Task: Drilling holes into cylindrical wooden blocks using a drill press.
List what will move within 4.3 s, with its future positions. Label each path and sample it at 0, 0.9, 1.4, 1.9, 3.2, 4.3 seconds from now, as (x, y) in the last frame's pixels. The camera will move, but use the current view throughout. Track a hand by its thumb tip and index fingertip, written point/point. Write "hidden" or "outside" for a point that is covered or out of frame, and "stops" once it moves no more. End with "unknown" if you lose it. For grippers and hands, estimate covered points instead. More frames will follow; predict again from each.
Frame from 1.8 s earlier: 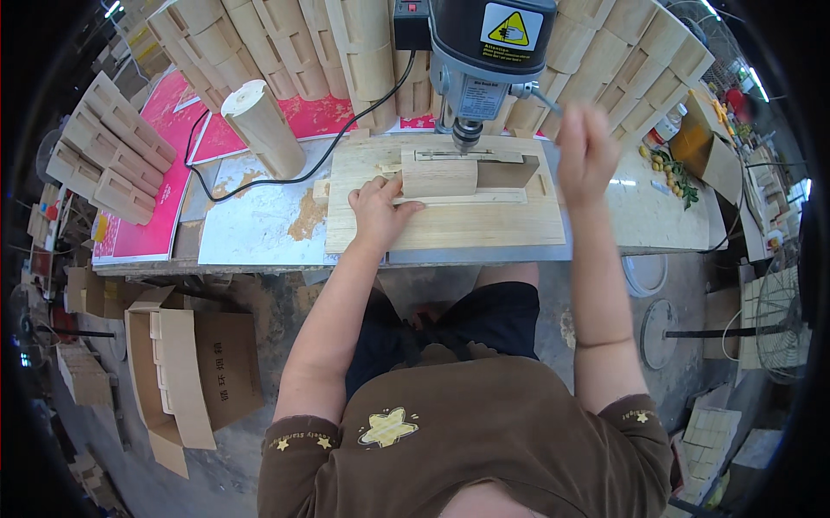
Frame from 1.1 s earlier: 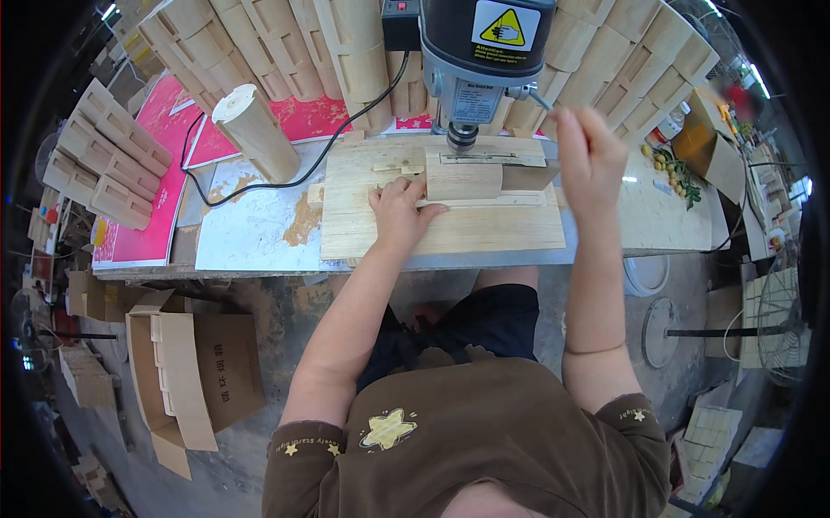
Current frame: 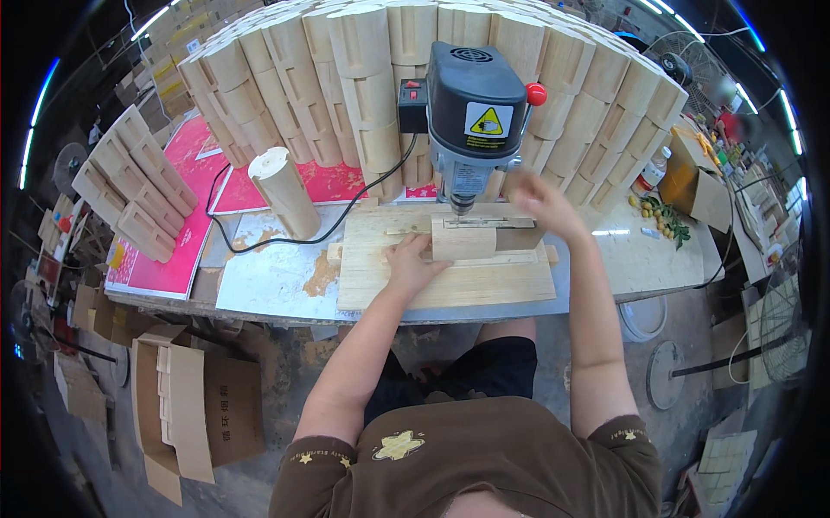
slotted wooden cylinder block: (463, 238) (390, 289) (453, 271) (436, 236) (436, 236) (461, 234)
wooden drilling jig with guide bar: (511, 242) (472, 290) (501, 280) (483, 243) (484, 244) (506, 243)
drill press feed lever with red knob: (527, 124) hidden hidden hidden (518, 183) (523, 186)
left hand: (445, 265)/(435, 245) (367, 271)/(366, 292) (443, 304)/(419, 267) (423, 273)/(406, 238) (416, 272)/(407, 242) (440, 268)/(433, 242)
right hand: (515, 194)/(515, 171) (505, 279)/(507, 262) (512, 273)/(514, 251) (491, 237)/(496, 211) (507, 219)/(506, 210) (518, 217)/(514, 211)

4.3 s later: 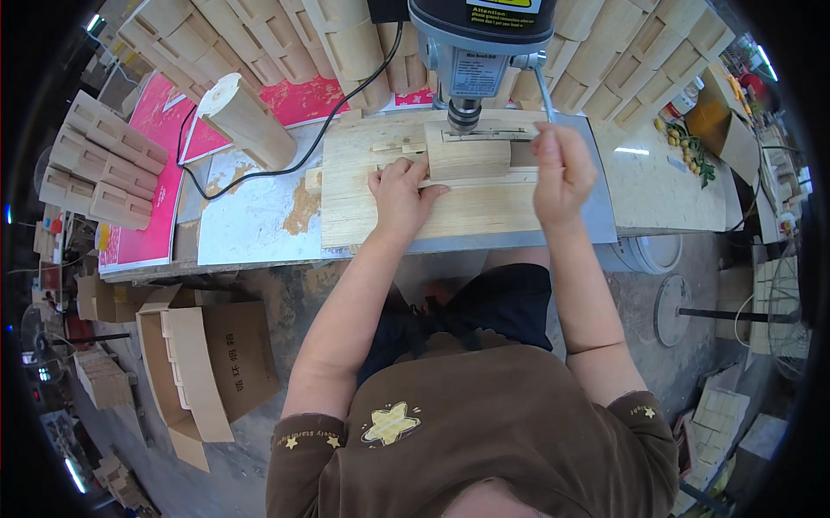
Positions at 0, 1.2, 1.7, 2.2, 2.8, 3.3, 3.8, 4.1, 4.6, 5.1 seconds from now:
slotted wooden cylinder block: (468, 150) (440, 172) (232, 232) (240, 225) (79, 206) (82, 192) stops
slotted wooden cylinder block: (233, 107) (233, 107) (233, 107) (233, 107) (233, 107) (233, 107) (233, 107) (230, 103) (371, 186) (454, 201)
wooden drilling jig with guide bar: (521, 159) (503, 183) (481, 218) (490, 215) (499, 220) (507, 227) (494, 225) (483, 218) (492, 189) (504, 200)
left hand: (443, 189)/(432, 157) (414, 193)/(401, 169) (251, 239)/(226, 217) (273, 239)/(238, 230) (96, 205)/(82, 217) (95, 189)/(79, 208) (228, 139)/(178, 132) (275, 107)/(202, 113) (356, 215)/(365, 139) (428, 233)/(439, 161)
right hand: (543, 132)/(539, 124) (528, 173)/(528, 151) (541, 215)/(540, 197) (548, 215)/(547, 197) (561, 231)/(562, 215) (568, 246)/(572, 233) (558, 244)/(559, 228) (544, 235)/(543, 216) (543, 184)/(541, 165) (533, 187)/(528, 168)

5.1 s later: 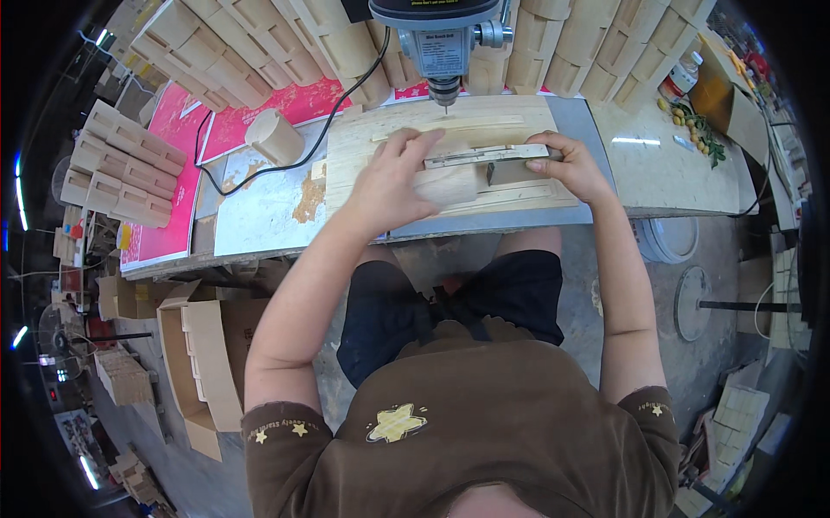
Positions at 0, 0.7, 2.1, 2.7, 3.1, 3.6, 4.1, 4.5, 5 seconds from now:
slotted wooden cylinder block: (445, 179) (451, 135) (431, 143) (455, 141) (462, 135) (464, 135) (461, 138) (463, 135) (334, 186)
wooden drilling jig with guide bar: (501, 180) (507, 137) (491, 147) (515, 144) (521, 139) (514, 141) (521, 140) (524, 138) (471, 183)
drill press feed lever with red knob: hidden outside (523, 78) (514, 12) (532, 13) (522, 73) (524, 10) outside outside
left hand: (424, 213)/(431, 144) (440, 184)/(414, 144) (414, 182)/(404, 153) (431, 176)/(420, 156) (441, 171)/(429, 145) (442, 173)/(431, 149) (445, 175)/(431, 145) (448, 168)/(435, 145) (322, 189)/(321, 193)
right hand: (528, 166)/(523, 148) (519, 137)/(530, 110) (516, 107)/(513, 98) outside outside (518, 112)/(513, 103) outside (525, 73)/(517, 66) (515, 168)/(514, 146)

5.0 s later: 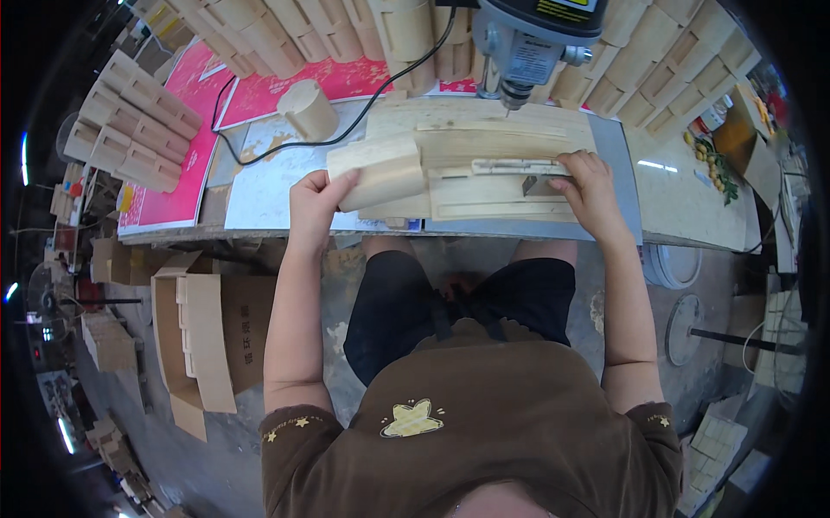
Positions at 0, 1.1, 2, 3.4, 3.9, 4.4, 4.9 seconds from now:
slotted wooden cylinder block: (379, 172) (494, 187) (478, 141) (479, 140) (505, 139) (510, 136) (521, 131)
wooden drilling jig with guide bar: (511, 189) (544, 200) (534, 152) (535, 152) (559, 153) (556, 149) (571, 147)
drill press feed lever with red knob: (604, 14) (604, 14) (604, 14) (595, 78) (603, 39) (581, 87) (629, 39)
left hand: (362, 173)/(357, 177) (471, 177)/(454, 196) (457, 180)/(445, 143) (454, 177)/(444, 146) (484, 176)/(474, 138) (484, 175)/(471, 145) (503, 167)/(490, 133)
right hand: (555, 180)/(558, 159) (551, 191)/(556, 169) (572, 108)/(588, 77) (606, 93)/(603, 85) (626, 4)/(621, 19) (575, 130)/(571, 118) (654, 16)/(645, 15)

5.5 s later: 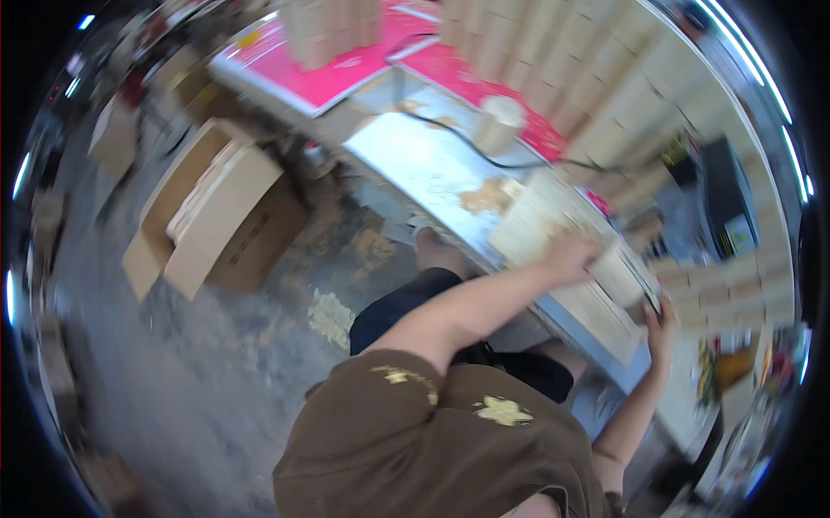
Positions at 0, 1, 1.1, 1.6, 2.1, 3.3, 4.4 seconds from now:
slotted wooden cylinder block: (620, 272) (541, 266) (543, 267) (590, 285) (587, 247) (587, 246) (601, 261)
wooden drilling jig with guide bar: (633, 311) (590, 316) (590, 318) (609, 319) (615, 282) (613, 283) (626, 295)
drill press feed lever with red knob: hidden hidden hidden hidden (720, 229) (669, 266) (680, 264)
left hand: (587, 280)/(584, 260) (541, 239)/(522, 251) (544, 237)/(526, 250) (563, 301)/(566, 257) (555, 264)/(567, 226) (555, 262)/(566, 232) (568, 274)/(580, 241)
right hand: (645, 307)/(650, 296) (615, 329)/(622, 317) (615, 330)/(622, 318) (619, 324)/(634, 309) (625, 282)/(643, 266) (663, 289)/(677, 275) (683, 292)/(682, 288)

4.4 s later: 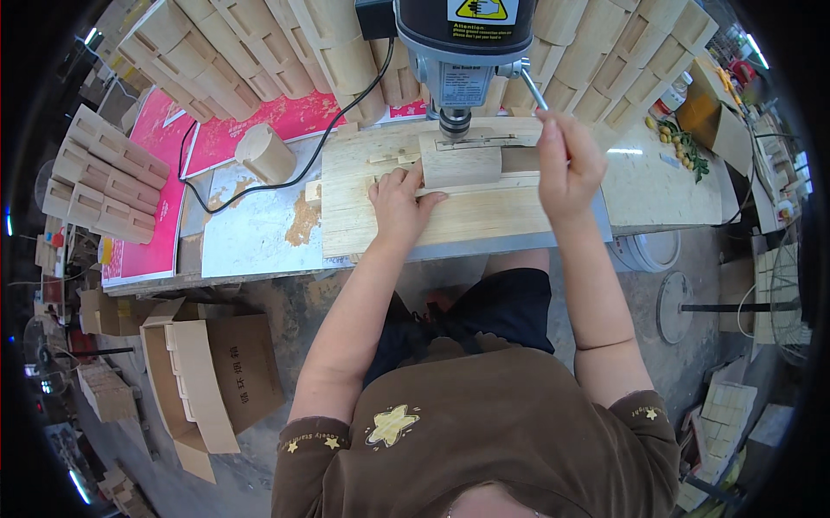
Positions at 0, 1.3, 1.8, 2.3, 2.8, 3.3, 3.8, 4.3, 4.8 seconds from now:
slotted wooden cylinder block: (460, 159) (454, 174) (294, 240) (212, 258) (206, 249) (55, 191) stops
wooden drilling jig with guide bar: (516, 164) (510, 188) (476, 216) (476, 214) (489, 216) (503, 221) (510, 229) (492, 220) (479, 223)
left hand: (441, 199)/(423, 162) (431, 203)/(417, 183) (268, 219)/(276, 234) (239, 257)/(213, 254) (231, 258)/(202, 256) (70, 183)/(60, 201) (67, 185)/(58, 210) (266, 166)/(214, 137) (290, 173)/(242, 143)
right hand: (543, 126)/(539, 121) (522, 177)/(524, 153) (531, 204)/(529, 184) (533, 208)/(535, 187) (543, 216)/(547, 192) (554, 227)/(558, 204) (563, 240)/(567, 216) (548, 227)/(548, 200) (532, 227)/(531, 199)

